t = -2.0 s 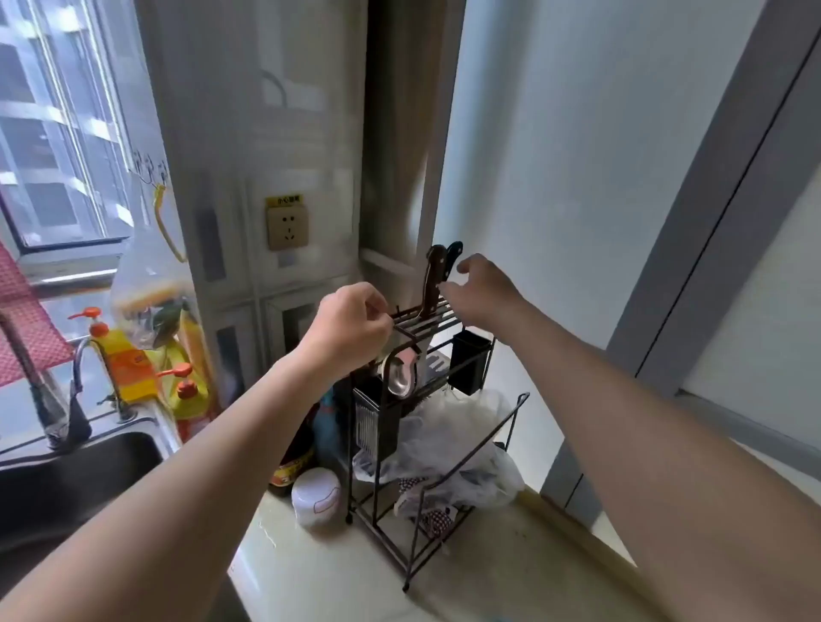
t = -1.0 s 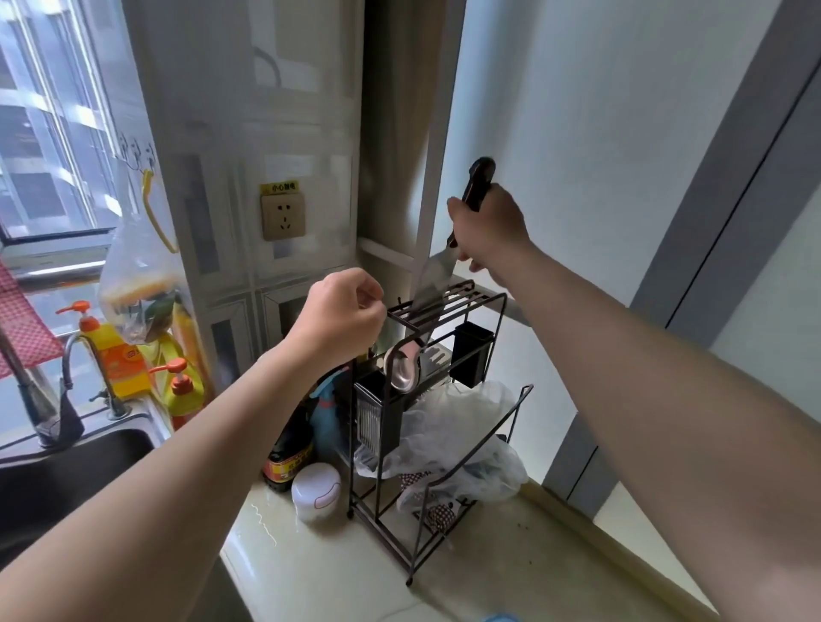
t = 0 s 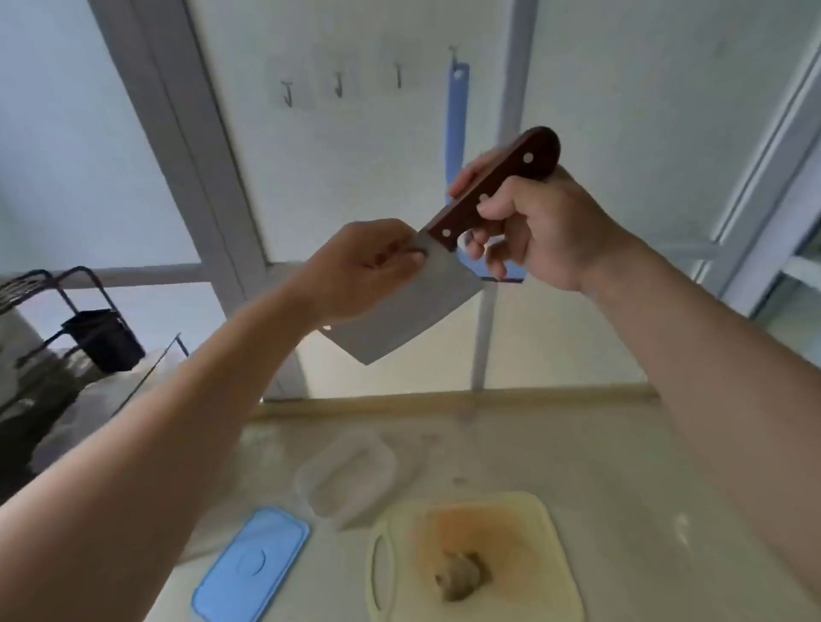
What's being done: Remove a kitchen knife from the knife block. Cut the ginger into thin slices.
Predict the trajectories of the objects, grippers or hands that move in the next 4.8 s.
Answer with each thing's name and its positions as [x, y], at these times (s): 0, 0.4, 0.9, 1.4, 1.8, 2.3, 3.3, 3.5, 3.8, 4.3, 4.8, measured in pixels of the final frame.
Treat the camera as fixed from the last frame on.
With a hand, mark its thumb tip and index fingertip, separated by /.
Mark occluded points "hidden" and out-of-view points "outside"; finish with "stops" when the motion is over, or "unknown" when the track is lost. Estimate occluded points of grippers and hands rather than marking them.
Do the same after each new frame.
cleaver with brown wooden handle: [434, 267] [538, 366] [515, 496] [496, 538] [495, 565] [483, 556] [481, 560] [481, 561] [489, 566] [492, 570] [478, 555]
left hand: [418, 258]/[411, 267] [514, 348]/[504, 358] [506, 476]/[502, 479] [468, 598]/[468, 576] [453, 593]/[464, 577] [447, 582]/[459, 571] [445, 583]/[456, 571] [446, 583]/[456, 570] [446, 584]/[456, 571] [444, 580]/[461, 572] [444, 578]/[457, 563]
right hand: [485, 215]/[455, 199] [647, 342]/[615, 332] [534, 506]/[546, 514] [527, 571]/[538, 575] [525, 592]/[529, 590] [510, 574]/[495, 572] [504, 576]/[506, 588] [504, 577]/[508, 589] [514, 585]/[525, 599] [516, 588]/[526, 605] [508, 571]/[509, 580]

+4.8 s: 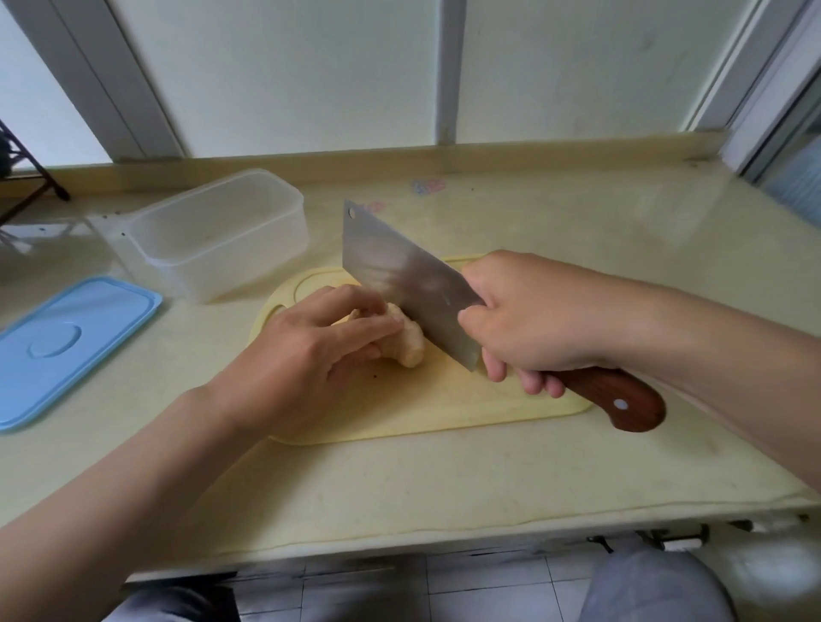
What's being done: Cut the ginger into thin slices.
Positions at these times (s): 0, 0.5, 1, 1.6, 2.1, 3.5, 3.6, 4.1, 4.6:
cleaver with brown wooden handle: [430, 292] [430, 292] [455, 311] [437, 299] [485, 265] [470, 285] [469, 287] [451, 300] [457, 301]
piece of ginger root: [398, 339] [408, 346] [397, 348] [389, 341] [394, 342] [393, 328] [389, 331] [380, 334] [386, 327]
left hand: [371, 337]/[395, 319] [382, 338]/[397, 319] [379, 345]/[394, 321] [372, 348]/[388, 319] [374, 357]/[399, 318] [403, 363]/[385, 299] [402, 366]/[384, 300] [398, 367]/[387, 299] [398, 366]/[401, 301]
right hand: [482, 309]/[482, 325] [490, 308]/[477, 323] [504, 322]/[493, 339] [485, 303]/[479, 318] [524, 279]/[517, 285] [521, 305]/[489, 297] [522, 310]/[496, 315] [498, 325]/[482, 332] [503, 317]/[490, 324]

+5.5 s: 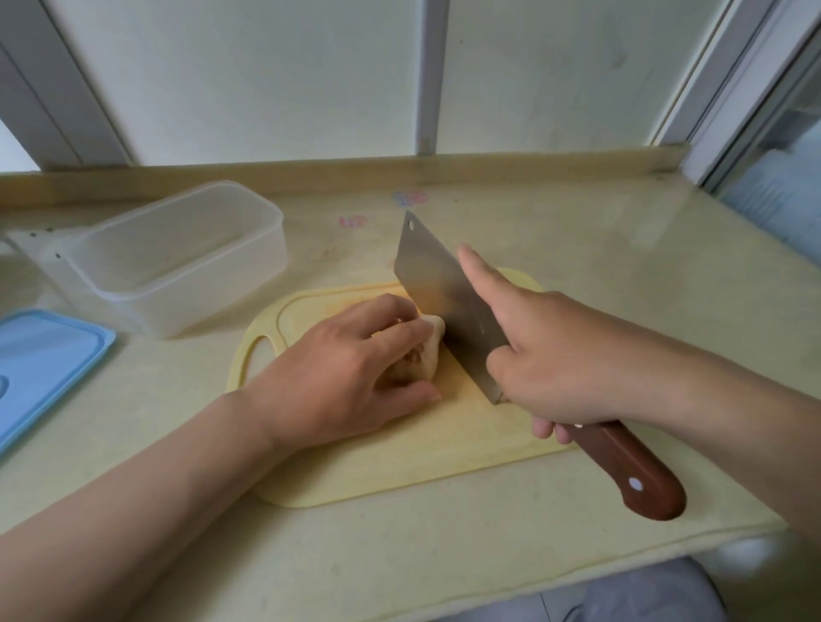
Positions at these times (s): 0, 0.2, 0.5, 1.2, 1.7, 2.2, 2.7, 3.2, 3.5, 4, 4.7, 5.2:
cleaver with brown wooden handle: [462, 314] [465, 308] [467, 295] [463, 310] [455, 305] [467, 300] [473, 305] [479, 316] [467, 324] [452, 301] [472, 301] [466, 311]
left hand: [432, 383]/[423, 321] [433, 383]/[426, 322] [432, 383]/[421, 325] [430, 386]/[423, 322] [416, 383]/[421, 322] stops
right hand: [495, 350]/[444, 236] [499, 342]/[442, 226] [501, 324]/[441, 206] [495, 333]/[432, 223] [488, 340]/[437, 228] [496, 350]/[462, 224] [503, 356]/[466, 229] [511, 360]/[463, 235] [500, 356]/[435, 245] [487, 343]/[434, 227] [511, 343]/[454, 216] [500, 344]/[431, 233]

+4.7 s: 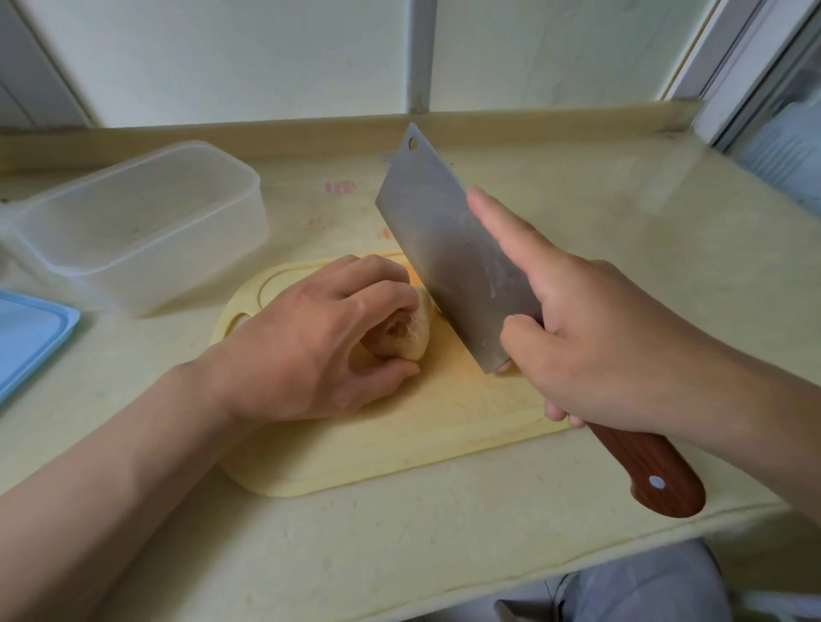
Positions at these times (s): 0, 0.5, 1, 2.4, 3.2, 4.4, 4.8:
cleaver with brown wooden handle: [472, 269] [465, 281] [445, 265] [435, 268] [432, 263] [475, 277] [465, 284]
right hand: [515, 315]/[451, 171] [502, 317]/[424, 193] [487, 313]/[437, 175] [477, 297]/[405, 176] [481, 310]/[419, 174] [514, 331]/[471, 188] [512, 321]/[431, 195]

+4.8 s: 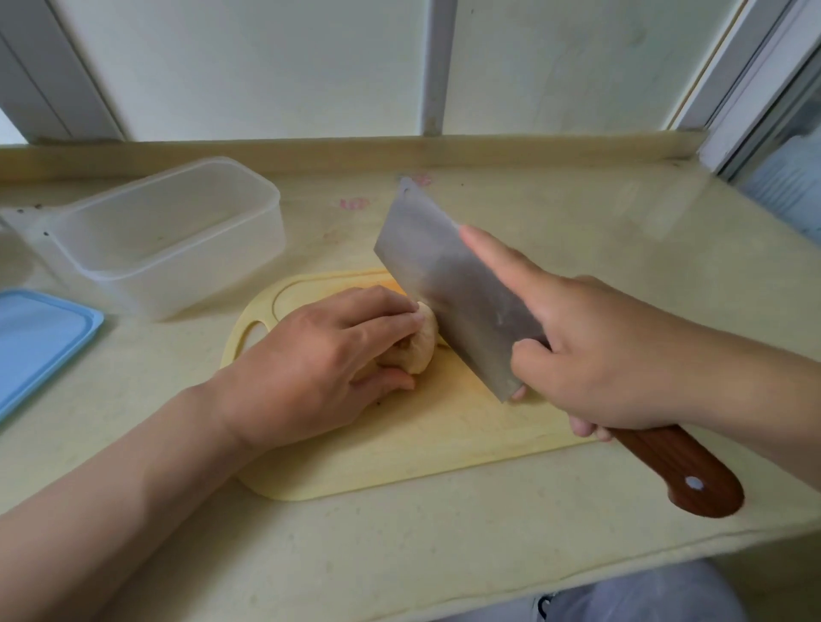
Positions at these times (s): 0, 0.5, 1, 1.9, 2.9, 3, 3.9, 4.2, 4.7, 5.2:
cleaver with brown wooden handle: [472, 301] [437, 281] [469, 289] [485, 321] [472, 301] [471, 301] [479, 327] [462, 321] [423, 290] [463, 288]
left hand: [409, 371]/[413, 315] [406, 371]/[409, 318] [405, 370]/[409, 312] [404, 368]/[408, 314] [401, 375]/[405, 315] [401, 375]/[405, 318] [401, 374]/[402, 319] [400, 367]/[399, 313] [396, 368]/[398, 320] [393, 367]/[401, 315]
right hand: [516, 338]/[442, 216] [479, 326]/[422, 200] [508, 348]/[480, 205] [523, 365]/[475, 222] [509, 361]/[478, 215] [508, 360]/[484, 214] [519, 380]/[479, 233] [507, 363]/[430, 219] [455, 325]/[394, 208] [499, 357]/[478, 206]

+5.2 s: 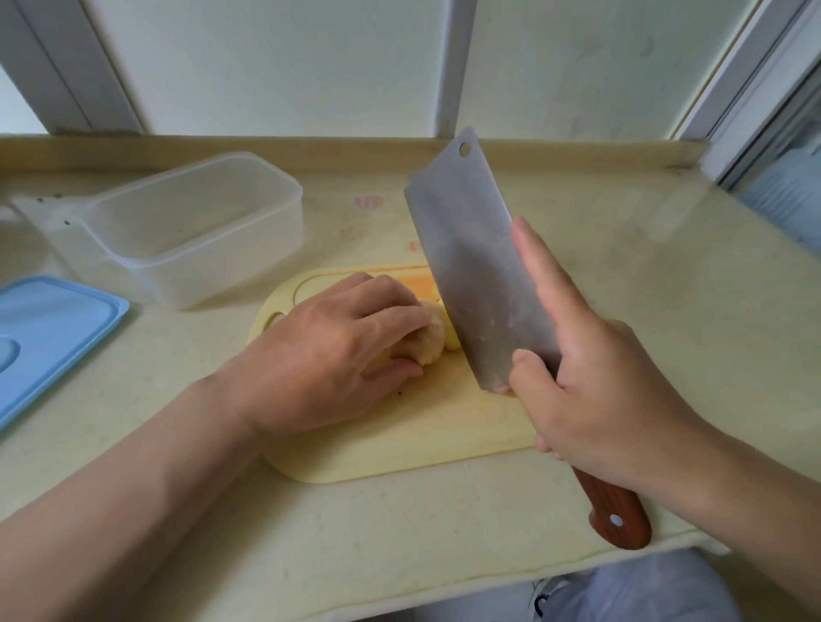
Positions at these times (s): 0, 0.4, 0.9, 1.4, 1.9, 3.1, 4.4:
cleaver with brown wooden handle: [490, 282] [490, 292] [481, 297] [454, 287] [433, 285] [491, 285] [437, 289]
right hand: [520, 349]/[510, 204] [524, 356]/[508, 212] [522, 341]/[459, 207] [494, 323]/[429, 203] [475, 321]/[411, 212] [532, 338]/[495, 191] [477, 330]/[411, 217]

